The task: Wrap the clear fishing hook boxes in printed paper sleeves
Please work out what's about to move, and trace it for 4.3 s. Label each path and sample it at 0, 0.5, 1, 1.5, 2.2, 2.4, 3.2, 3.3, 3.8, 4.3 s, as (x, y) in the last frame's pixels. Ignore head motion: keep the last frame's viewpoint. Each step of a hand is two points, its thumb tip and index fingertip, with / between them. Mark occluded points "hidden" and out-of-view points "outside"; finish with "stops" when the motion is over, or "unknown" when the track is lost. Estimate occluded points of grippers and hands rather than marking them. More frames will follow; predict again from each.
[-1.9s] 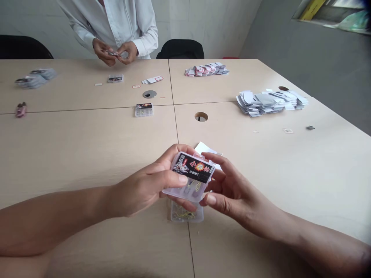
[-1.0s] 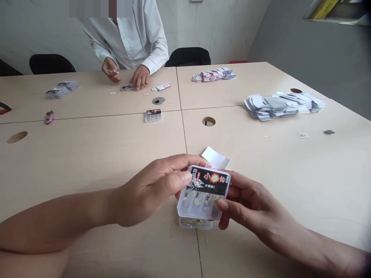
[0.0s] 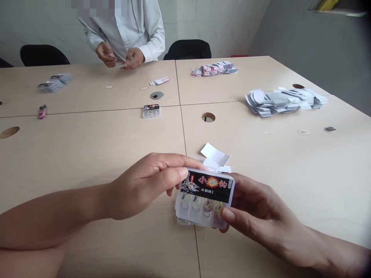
clear hook box with black printed label: hidden hidden hidden hidden hidden hidden (197, 156) (183, 132) (148, 111) (149, 110)
left hand: (191, 169)/(207, 178) (198, 187)/(220, 173) (194, 191)/(216, 174) (198, 213)/(204, 139) (194, 214)/(217, 145) (196, 216)/(215, 145) (190, 170)/(192, 118) (181, 148)/(175, 103) (151, 115)/(144, 97) (151, 115)/(143, 95)
right hand: (218, 211)/(200, 191) (221, 201)/(204, 189) (224, 202)/(205, 188) (225, 195)/(206, 180) (224, 197)/(205, 176) (223, 218)/(220, 148) (213, 195)/(224, 146) (217, 186)/(227, 144) (215, 183)/(218, 149) (220, 169)/(215, 149)

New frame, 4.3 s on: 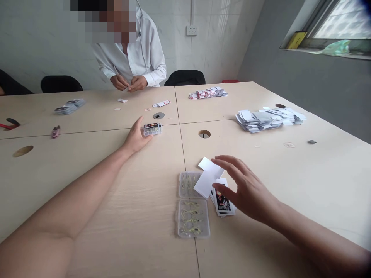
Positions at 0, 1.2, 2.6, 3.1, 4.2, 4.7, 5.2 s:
white backing paper sheet: (208, 181) (221, 172) (211, 187) (218, 200) (205, 176) (251, 134) (283, 112)
white backing paper sheet: (206, 164) (206, 164) (206, 180) (206, 186) (205, 176) (252, 134) (283, 112)
left hand: (153, 132)/(147, 116) (191, 179)/(195, 166) (207, 184)/(206, 182) (208, 191)/(214, 181) (192, 168)/(194, 169) (189, 157)/(192, 157) (189, 154)/(190, 157)
right hand: (216, 180)/(210, 162) (227, 161)/(225, 158) (217, 188)/(213, 175) (212, 188)/(213, 195) (217, 179)/(207, 176) (259, 137)/(255, 140) (273, 112)/(274, 114)

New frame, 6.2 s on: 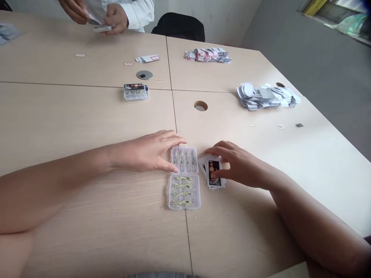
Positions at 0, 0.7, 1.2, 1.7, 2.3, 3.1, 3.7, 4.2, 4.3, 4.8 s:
clear plastic box of fishing hooks: (184, 160) (181, 154) (187, 147) stops
black printed label with white backing: (214, 171) (213, 163) (203, 174) (196, 176) (196, 180) (196, 185) (200, 182) (200, 191) (201, 191) (204, 198)
left hand: (181, 170)/(187, 144) (178, 161)/(184, 141) (191, 179)/(199, 180) (195, 159)/(194, 153) (193, 179)/(198, 175) (196, 177)/(199, 171) (197, 180)/(193, 180) (200, 179)/(190, 183) (200, 178)/(190, 180) (200, 182)/(191, 182)
right hand: (213, 172)/(202, 155) (214, 154)/(208, 145) (210, 165)/(209, 144) (207, 178)/(210, 164) (206, 181)/(203, 170) (206, 179)/(209, 177) (206, 179)/(213, 183) (210, 176)/(216, 188) stops

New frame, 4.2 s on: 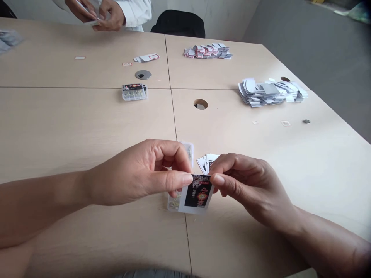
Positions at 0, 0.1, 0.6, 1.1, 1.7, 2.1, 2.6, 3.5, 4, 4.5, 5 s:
black printed label with white backing: (197, 194) (197, 195) (200, 202) (203, 199) (199, 205) (200, 212) (200, 208) (200, 179) (204, 182) (206, 184) (197, 166)
left hand: (196, 181)/(187, 185) (196, 181)/(186, 183) (197, 184)/(186, 185) (196, 183)/(188, 186) (193, 185)/(184, 184) (195, 190)/(185, 190) (193, 187)/(186, 189) (191, 165)/(184, 171) (195, 177)/(190, 182) (196, 179)/(191, 188) (202, 187)/(194, 193)
right hand: (207, 178)/(214, 190) (208, 177)/(215, 189) (209, 177)/(216, 190) (211, 173)/(219, 184) (231, 136)/(217, 137) (225, 142)/(212, 145) (244, 126)/(234, 120) (216, 159)/(211, 157) (212, 170)/(213, 171) (214, 166)/(219, 168) (204, 185)/(203, 186)

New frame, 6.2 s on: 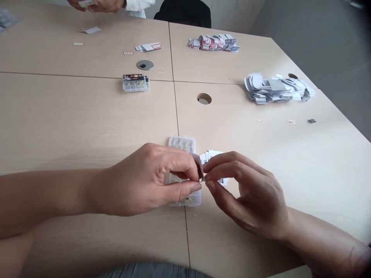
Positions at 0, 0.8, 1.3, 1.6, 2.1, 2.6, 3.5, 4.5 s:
black printed label with white backing: (198, 168) (200, 170) (200, 170) (203, 186) (200, 189) (202, 193) (202, 176) (223, 191)
left hand: (202, 188)/(193, 197) (205, 184)/(203, 191) (199, 171)/(208, 179) (195, 170)/(193, 184) (198, 178)/(204, 193) (200, 172)/(197, 185) (202, 161)/(198, 162) (180, 165)/(182, 138)
right hand: (209, 182)/(208, 189) (209, 184)/(208, 189) (214, 183)/(214, 186) (205, 179)/(203, 153) (206, 181)/(201, 167) (214, 179)/(213, 183) (207, 171)/(207, 162) (224, 202)/(238, 199)

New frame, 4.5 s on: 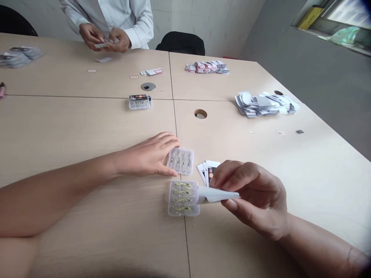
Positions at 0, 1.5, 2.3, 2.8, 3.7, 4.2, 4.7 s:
clear plastic box of fishing hooks: (181, 161) (186, 162) (190, 172) (190, 170) (187, 179) (185, 187) (185, 190)
black printed label with white backing: (216, 195) (211, 189) (208, 191) (206, 201) (203, 209) (196, 222) (188, 231)
left hand: (179, 175)/(181, 150) (180, 168)/(192, 144) (185, 176)/(204, 155) (185, 166)/(202, 152) (189, 161)/(213, 154) (189, 162)/(202, 171) (190, 167)/(196, 183)
right hand: (218, 205)/(227, 200) (213, 182)/(226, 179) (209, 185)/(216, 187) (208, 190)/(211, 195) (210, 202)/(210, 207) (209, 219)/(205, 227) (203, 224)/(197, 238)

